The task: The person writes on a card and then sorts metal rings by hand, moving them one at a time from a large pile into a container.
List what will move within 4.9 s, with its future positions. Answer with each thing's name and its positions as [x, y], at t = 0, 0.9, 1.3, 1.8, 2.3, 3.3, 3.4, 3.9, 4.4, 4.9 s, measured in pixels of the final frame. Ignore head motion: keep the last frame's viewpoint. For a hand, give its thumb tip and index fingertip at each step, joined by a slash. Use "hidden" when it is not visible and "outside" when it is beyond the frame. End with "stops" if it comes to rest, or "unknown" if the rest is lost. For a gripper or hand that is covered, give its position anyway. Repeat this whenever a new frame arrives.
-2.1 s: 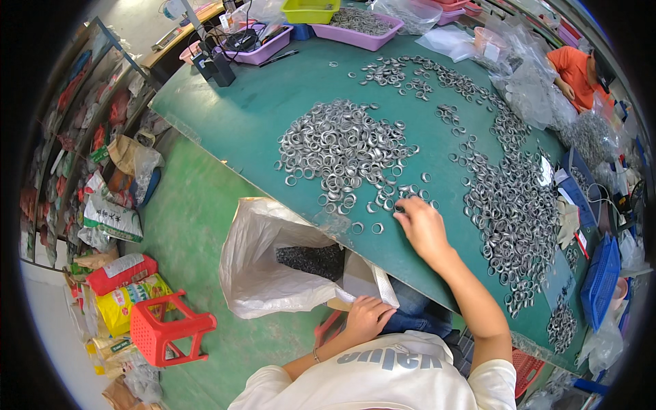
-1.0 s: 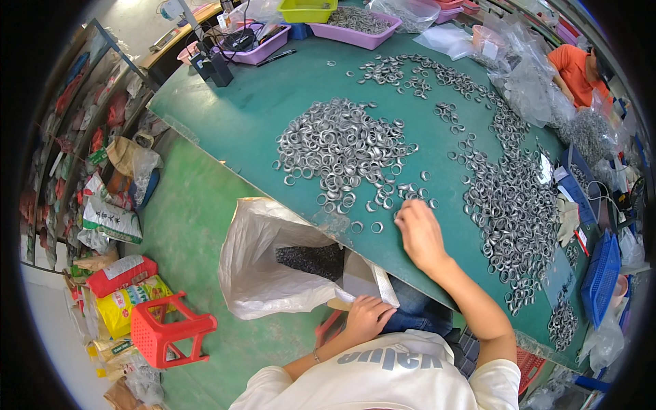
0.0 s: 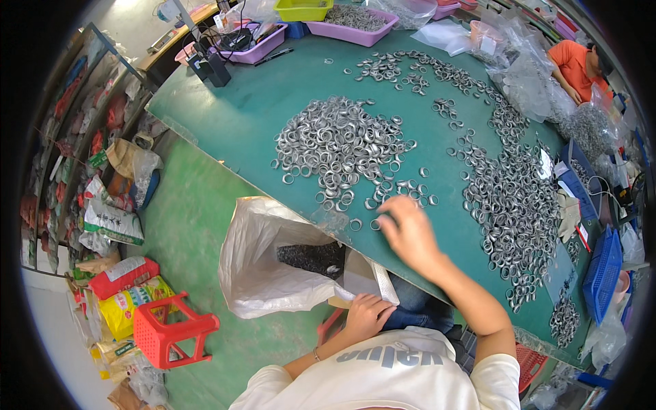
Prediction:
silver metal ring: hidden hidden hidden hidden hidden hidden [406, 185] [406, 185] [410, 194] [356, 249]
right hand: [383, 220]/[385, 211] [386, 230]/[390, 222] [401, 216]/[407, 208] [419, 205]/[425, 200] [432, 202]/[438, 198] [412, 190]/[417, 184] [414, 192]/[419, 185] [367, 232]/[365, 216] [409, 199]/[412, 191] [358, 249]/[348, 244]

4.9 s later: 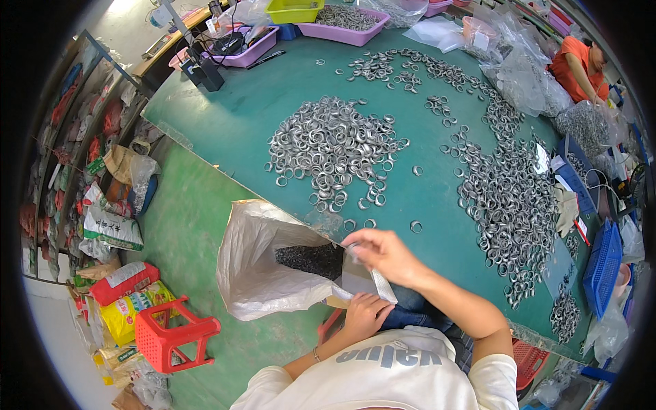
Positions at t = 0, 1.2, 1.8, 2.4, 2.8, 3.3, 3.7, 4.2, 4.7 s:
silver metal ring: [416, 170] [416, 170] [416, 170] [416, 170] [416, 170] [416, 170] [416, 170] [408, 170] [402, 184]
right hand: [353, 249]/[343, 245] [380, 226]/[379, 215] [379, 210]/[387, 199] [375, 220]/[379, 214] [377, 201]/[381, 194] [377, 197]/[381, 190] [342, 253]/[344, 244] [404, 175]/[410, 171] [400, 192]/[405, 188]

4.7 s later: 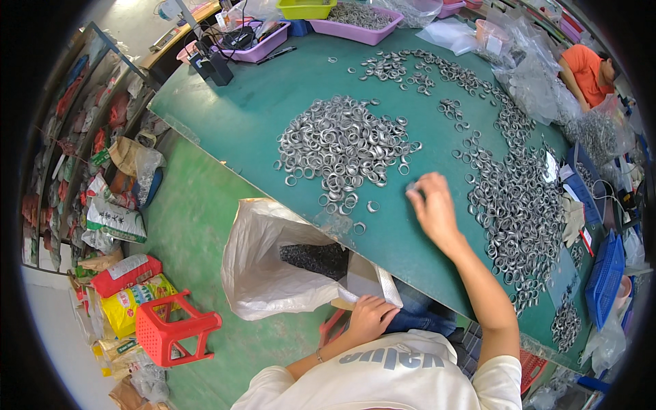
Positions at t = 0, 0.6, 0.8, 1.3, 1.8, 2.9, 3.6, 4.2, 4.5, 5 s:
silver metal ring: [404, 169] [404, 165] [403, 175] [408, 187] hidden hidden hidden hidden hidden hidden
right hand: [409, 196]/[415, 192] [406, 170]/[410, 162] [404, 180]/[409, 177] [413, 185]/[413, 178] [369, 223]/[364, 214] [413, 212]/[418, 197] [419, 213]/[422, 204] [434, 216]/[440, 210] [413, 213]/[418, 206] [381, 227]/[386, 218]

